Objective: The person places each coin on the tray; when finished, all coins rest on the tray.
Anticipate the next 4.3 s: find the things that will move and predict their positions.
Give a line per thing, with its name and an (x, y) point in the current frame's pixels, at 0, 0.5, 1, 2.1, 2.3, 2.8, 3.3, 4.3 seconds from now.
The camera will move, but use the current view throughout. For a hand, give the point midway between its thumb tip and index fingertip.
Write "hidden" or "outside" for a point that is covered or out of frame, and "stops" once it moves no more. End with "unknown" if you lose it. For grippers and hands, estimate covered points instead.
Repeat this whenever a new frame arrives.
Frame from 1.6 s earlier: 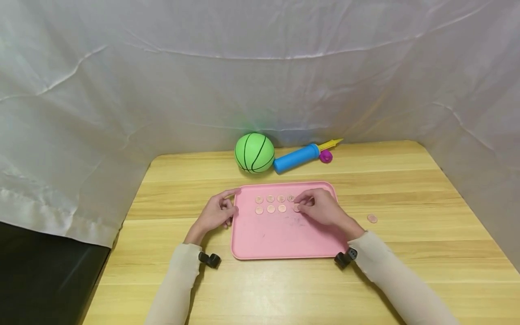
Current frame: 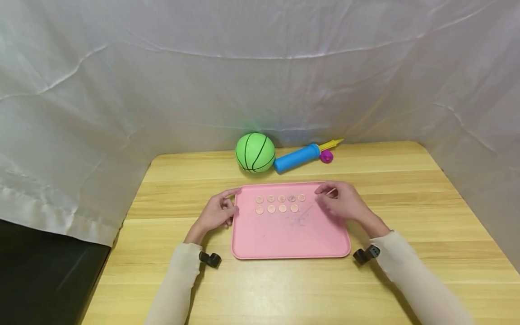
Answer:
small copper coin: (373, 218) (373, 218) (373, 218) (373, 218) (373, 218) (371, 220) (364, 221) (351, 212)
right hand: (320, 196) (332, 197) (351, 196) (370, 217) (370, 216) (368, 220) (364, 221) (355, 209)

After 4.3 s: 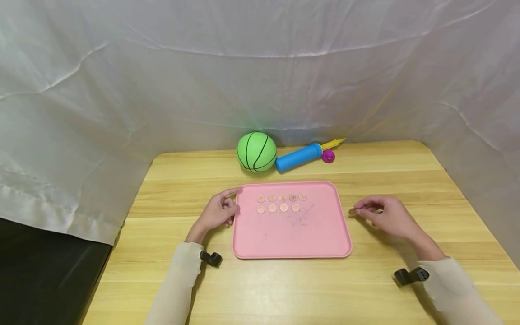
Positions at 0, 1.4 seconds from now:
small copper coin: (353, 212) (311, 207)
right hand: (357, 210) (313, 203)

